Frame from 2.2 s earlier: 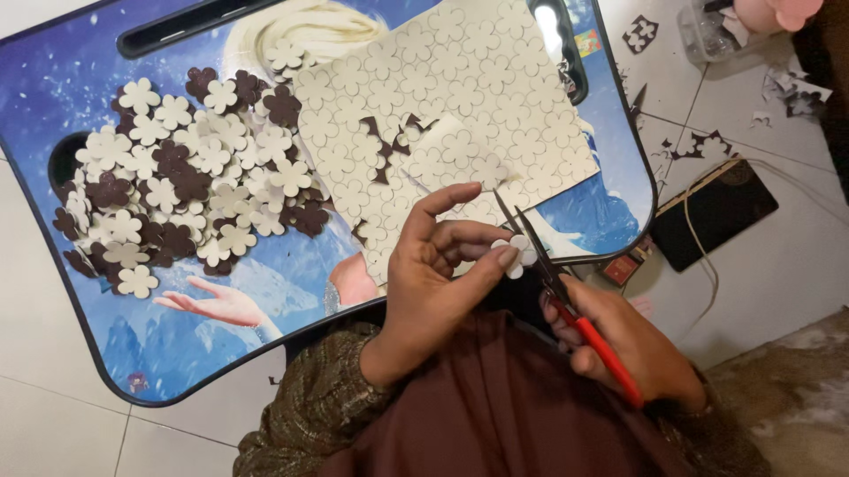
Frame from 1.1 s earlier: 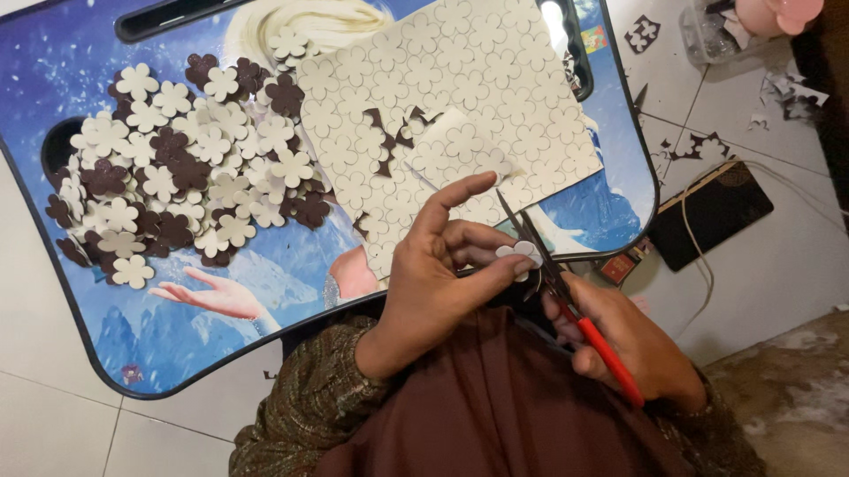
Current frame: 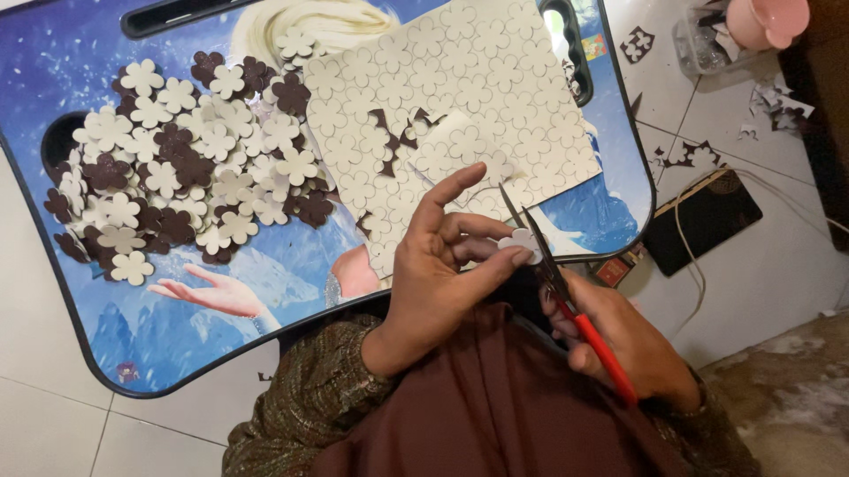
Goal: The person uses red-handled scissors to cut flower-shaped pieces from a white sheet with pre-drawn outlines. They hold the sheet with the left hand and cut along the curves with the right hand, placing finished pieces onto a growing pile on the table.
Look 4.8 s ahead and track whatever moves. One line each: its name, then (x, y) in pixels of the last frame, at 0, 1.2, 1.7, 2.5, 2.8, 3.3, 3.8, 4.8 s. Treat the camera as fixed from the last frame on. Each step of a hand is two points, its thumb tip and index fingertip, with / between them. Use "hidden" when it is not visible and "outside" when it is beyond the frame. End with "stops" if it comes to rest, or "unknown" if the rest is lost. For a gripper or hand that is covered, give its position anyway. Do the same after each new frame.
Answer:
red-handled scissors: (558, 285) (553, 286) (569, 287) (574, 289) (572, 289) (577, 293) (567, 288) (545, 296)
white cut-out flower: (521, 248) (525, 255) (543, 256) (554, 263) (554, 264) (559, 274) (548, 275) (501, 282)
left hand: (513, 257)/(478, 171) (515, 258)/(484, 180) (535, 270)/(525, 207) (545, 270)/(536, 220) (545, 273)/(537, 223) (541, 269)/(524, 203) (532, 267)/(511, 189) (489, 271)/(468, 159)
right hand: (579, 351)/(540, 303) (579, 356)/(527, 275) (598, 350)/(540, 312) (600, 350)/(545, 312) (593, 353)/(548, 311) (600, 352)/(544, 262) (591, 348)/(534, 256) (567, 368)/(561, 325)

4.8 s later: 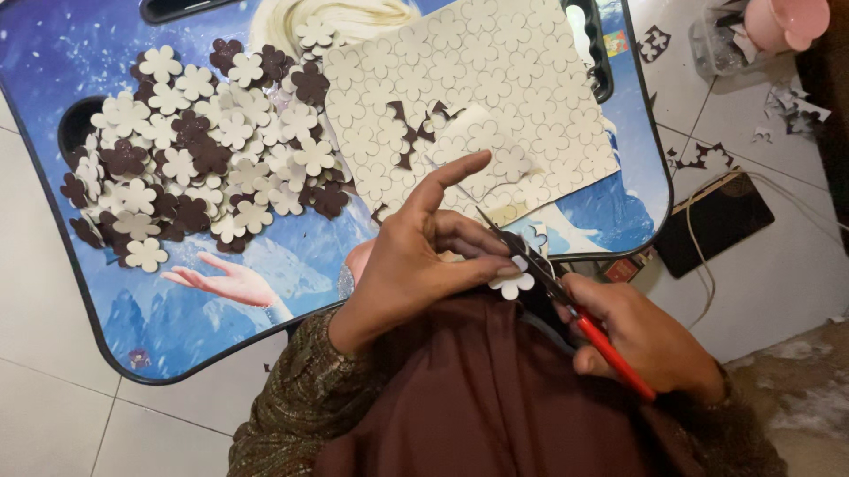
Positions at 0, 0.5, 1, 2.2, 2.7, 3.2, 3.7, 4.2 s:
red-handled scissors: (557, 293) (592, 263) (597, 263) (543, 272) (560, 278) (557, 281) (573, 277) (577, 274)
white cut-out flower: (512, 278) (382, 158) stops
small white piece with flower outline: hidden (528, 230) (513, 192) (479, 179) (519, 237) (501, 212) (531, 238) (532, 237)
left hand: (505, 267)/(486, 156) (357, 159)/(293, 100) (528, 235)/(535, 202) (472, 207)/(464, 169) (517, 246)/(516, 223) (498, 223)/(492, 202) (529, 244)/(524, 215) (532, 238)/(519, 201)
right hand: (580, 364)/(571, 322) (599, 315)/(576, 293) (596, 321)/(573, 293) (534, 332)/(540, 298) (569, 341)/(527, 272) (563, 345)/(536, 293) (589, 338)/(543, 265) (605, 343)/(563, 304)

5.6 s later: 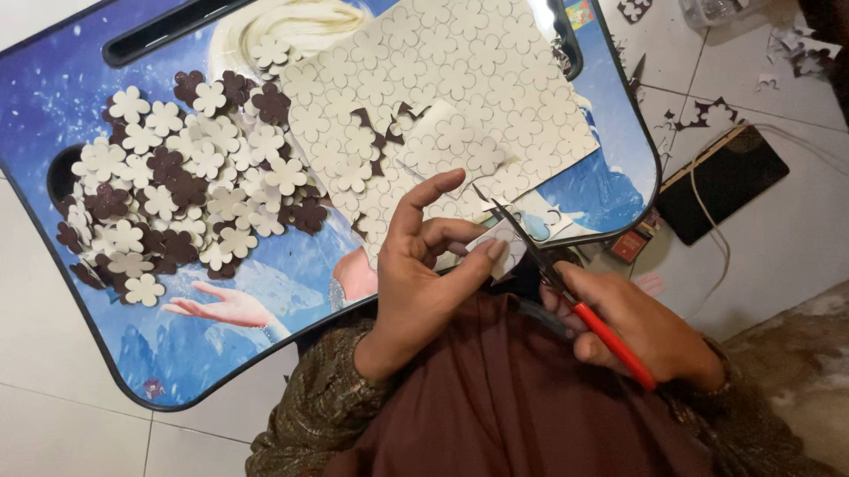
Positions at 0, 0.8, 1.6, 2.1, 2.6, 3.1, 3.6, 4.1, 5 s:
small white piece with flower outline: (499, 248) (495, 250) (502, 234) (500, 237) (492, 237) (513, 245) (528, 253) (519, 253) (529, 261)
left hand: (495, 250)/(458, 175) (492, 250)/(449, 171) (501, 250)/(455, 169) (500, 255)/(456, 170) (489, 250)/(440, 161) (513, 264)/(479, 188) (518, 263)/(497, 204) (503, 254)/(505, 232) (515, 255)/(509, 229)
right hand: (585, 346)/(553, 311) (579, 347)/(548, 307) (571, 345)/(527, 266) (570, 343)/(541, 293) (572, 345)/(555, 312) (580, 341)/(521, 279) (598, 347)/(530, 285) (578, 337)/(517, 275) (565, 343)/(516, 254)

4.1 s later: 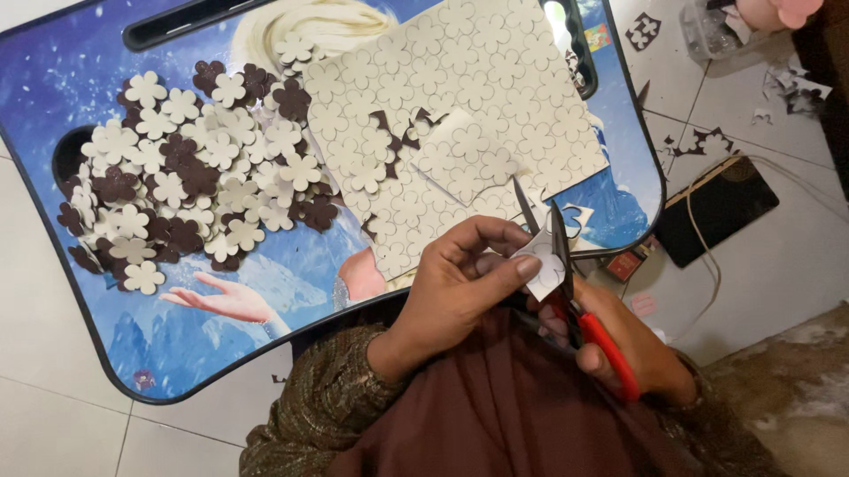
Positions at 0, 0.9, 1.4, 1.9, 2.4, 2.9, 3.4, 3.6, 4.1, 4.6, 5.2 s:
red-handled scissors: (568, 290) (566, 289) (564, 292) (559, 292) (553, 290) (562, 282) (559, 284) (556, 284) (550, 285) (548, 287) (546, 294)
small white piece with flower outline: (539, 265) (547, 273) (541, 276) (527, 278) (509, 269) (517, 250) (512, 253) (507, 250) (500, 245) (509, 252) (511, 251)
left hand: (523, 265)/(525, 244) (534, 266)/(528, 241) (531, 272)/(521, 236) (516, 272)/(508, 230) (501, 254)/(485, 212) (525, 261)/(493, 191) (519, 268)/(492, 194) (511, 264)/(482, 190) (501, 253)/(462, 180) (502, 262)/(464, 178) (489, 250)/(445, 173)
right hand: (598, 349)/(529, 286) (583, 355)/(528, 266) (594, 358)/(552, 262) (588, 352)/(544, 314) (587, 356)/(562, 328) (581, 346)/(534, 291) (588, 348)/(540, 300) (588, 349)/(542, 307) (575, 352)/(548, 313) (575, 359)/(543, 305) (574, 361)/(561, 333)

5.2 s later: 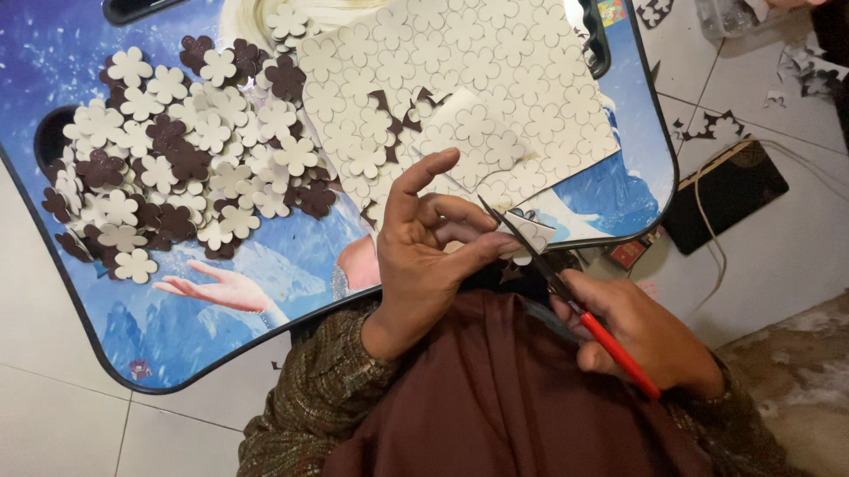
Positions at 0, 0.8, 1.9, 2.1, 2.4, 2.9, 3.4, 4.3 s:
red-handled scissors: (557, 285) (571, 278) (568, 277) (568, 274) (569, 277) (569, 278) (566, 276) (576, 275)
small white piece with flower outline: (523, 240) (544, 244) (539, 246) (542, 248) (541, 249) (533, 249) (521, 238) (536, 237)
left hand: (499, 238)/(452, 155) (545, 255)/(530, 226) (536, 249)/(518, 220) (540, 250)/(520, 219) (532, 251)/(513, 209) (523, 250)/(503, 200) (501, 222)/(466, 166) (533, 255)/(510, 187)
right hand: (588, 356)/(571, 324) (597, 345)/(534, 293) (586, 344)/(531, 265) (589, 345)/(535, 253) (589, 337)/(532, 276) (600, 346)/(556, 307) (595, 346)/(569, 315) (600, 346)/(542, 265)

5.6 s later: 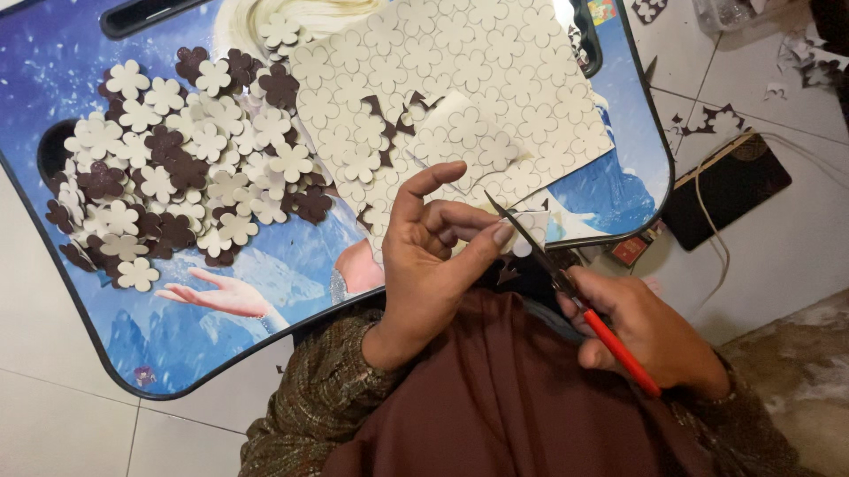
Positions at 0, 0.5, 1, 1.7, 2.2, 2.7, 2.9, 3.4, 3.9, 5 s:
small white piece with flower outline: (523, 232) (522, 230) (529, 249) (518, 245) (532, 245) (535, 246) (534, 242) (535, 253) (530, 252) (517, 239)
left hand: (497, 232)/(461, 169) (504, 238)/(469, 171) (528, 261)/(510, 201) (514, 250)/(501, 205) (530, 246)/(514, 212) (534, 249)/(522, 225) (528, 243)/(516, 218) (529, 251)/(515, 229) (518, 250)/(506, 222) (513, 249)/(483, 192)
right hand: (589, 355)/(576, 320) (587, 351)/(567, 315) (592, 342)/(521, 286) (570, 338)/(516, 287) (596, 337)/(521, 281) (587, 333)/(534, 291) (588, 330)/(541, 299) (586, 340)/(522, 249) (583, 338)/(525, 279) (590, 349)/(554, 309)

